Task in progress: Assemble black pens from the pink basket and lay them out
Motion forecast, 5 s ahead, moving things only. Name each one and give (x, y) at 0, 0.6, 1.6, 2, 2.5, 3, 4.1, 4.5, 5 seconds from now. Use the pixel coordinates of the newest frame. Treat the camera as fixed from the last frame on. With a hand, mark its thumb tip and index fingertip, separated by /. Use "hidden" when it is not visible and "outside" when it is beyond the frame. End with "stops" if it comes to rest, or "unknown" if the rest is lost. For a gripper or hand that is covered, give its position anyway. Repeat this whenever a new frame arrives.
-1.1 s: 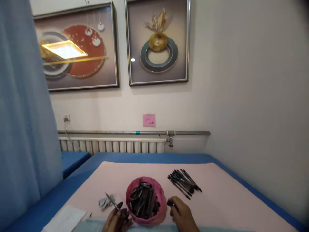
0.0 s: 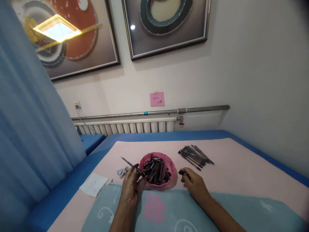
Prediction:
black pen with clear barrel: (134, 167) (152, 144) (151, 149) (150, 149) (152, 150) (154, 151) (166, 149) stops
small black pen end plug: (182, 173) (161, 149) (159, 153) hidden hidden hidden hidden hidden hidden
left hand: (136, 168)/(136, 165) (155, 143)/(154, 144) (154, 148)/(154, 148) (154, 150)/(153, 150) unknown
right hand: (183, 173)/(178, 172) (162, 152)/(159, 150) (160, 154)/(157, 156) unknown

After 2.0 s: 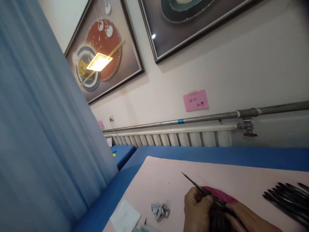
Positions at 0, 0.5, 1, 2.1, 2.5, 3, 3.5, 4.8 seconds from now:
black pen with clear barrel: (204, 192) (208, 195) (212, 198) (240, 198) (241, 198) (240, 198) (241, 198) (212, 212)

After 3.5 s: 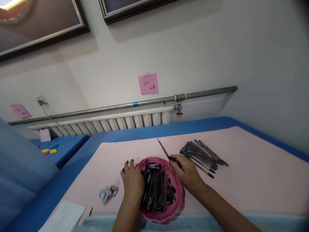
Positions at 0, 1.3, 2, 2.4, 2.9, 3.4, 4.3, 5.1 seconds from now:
black pen with clear barrel: (168, 157) (149, 176) (151, 176) (152, 177) (152, 175) (161, 162) (159, 164) (154, 167)
black pen grip sleeve: hidden (130, 161) (136, 164) (142, 164) (144, 165) (156, 149) (153, 152) (149, 157)
left hand: (138, 172)/(139, 168) (129, 161)/(128, 157) (138, 163)/(136, 161) (143, 164)/(142, 163) (148, 166)/(148, 165) (138, 171)/(141, 169) (138, 181)/(139, 180) (128, 162)/(126, 159)
right hand: (172, 160)/(168, 159) (157, 183)/(152, 182) (157, 182)/(152, 182) (157, 182)/(153, 183) (157, 184)/(153, 184) (163, 167)/(162, 168) (162, 169)/(159, 169) (159, 174)/(155, 174)

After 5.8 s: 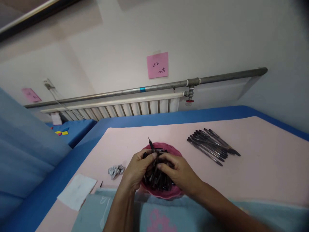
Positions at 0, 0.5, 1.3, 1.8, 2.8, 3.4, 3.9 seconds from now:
black pen with clear barrel: (155, 155) (134, 154) (131, 153) (133, 154) (153, 164) (152, 163) (153, 161)
black pen grip sleeve: (151, 144) (129, 139) (126, 139) (127, 140) hidden hidden hidden
left hand: (157, 153)/(157, 154) (133, 143)/(136, 146) (131, 143)/(134, 146) (132, 143)/(135, 147) (158, 162)/(162, 159) stops
right hand: (159, 163)/(155, 162) (148, 164)/(147, 167) (145, 164)/(144, 167) (145, 165)/(144, 167) (168, 144)/(168, 140) stops

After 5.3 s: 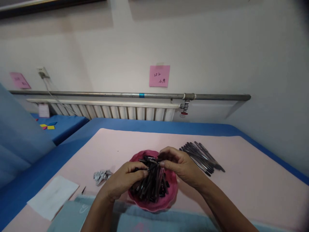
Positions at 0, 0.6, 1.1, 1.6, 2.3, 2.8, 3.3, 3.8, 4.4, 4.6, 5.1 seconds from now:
black pen with clear barrel: (143, 173) (144, 171) (144, 167) (145, 166) (145, 166) (145, 166) (147, 166) (151, 166) (159, 162) (150, 178) (150, 180)
small metal pen tip cone: (159, 162) (157, 160) (157, 156) (158, 154) (156, 155) (158, 153) (158, 152) (158, 152) (166, 142) hidden hidden
left hand: (150, 172)/(150, 177) (151, 173)/(153, 176) (149, 167)/(154, 169) (150, 166)/(155, 168) (151, 165)/(155, 167) (151, 165)/(155, 167) (152, 163)/(157, 167) (154, 162)/(157, 167) (136, 151)/(139, 149) (130, 150)/(131, 148) (132, 150)/(135, 148)
right hand: (160, 163)/(159, 158) (157, 160)/(156, 157) (158, 155)/(157, 156) (159, 156)/(157, 155) (156, 155)/(157, 157) (157, 154)/(158, 155) (157, 153)/(157, 154) (158, 151)/(156, 153) (160, 149)/(159, 152) (144, 171)/(141, 174) (144, 172)/(140, 175)

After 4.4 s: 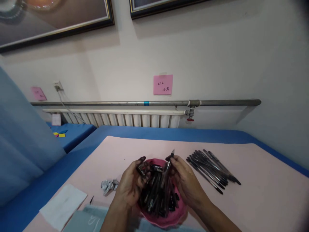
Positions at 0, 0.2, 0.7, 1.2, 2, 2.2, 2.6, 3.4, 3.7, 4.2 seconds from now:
black pen with clear barrel: (167, 172) (158, 190) (158, 192) (158, 185) (207, 166) hidden hidden hidden hidden hidden
left hand: (143, 160)/(146, 158) (137, 159)/(138, 156) (139, 159)/(142, 157) (156, 167)/(157, 169) (142, 160)/(142, 159) (146, 168)/(146, 168) (161, 192)/(162, 192) (139, 161)/(137, 162) stops
right hand: (168, 159)/(166, 162) (152, 182)/(149, 185) (152, 183)/(148, 186) (155, 183)/(156, 183) (204, 165)/(201, 164) (202, 161)/(200, 161) (181, 170)/(180, 174) (169, 179)/(161, 177) (166, 182)/(156, 182) (166, 181)/(157, 181)

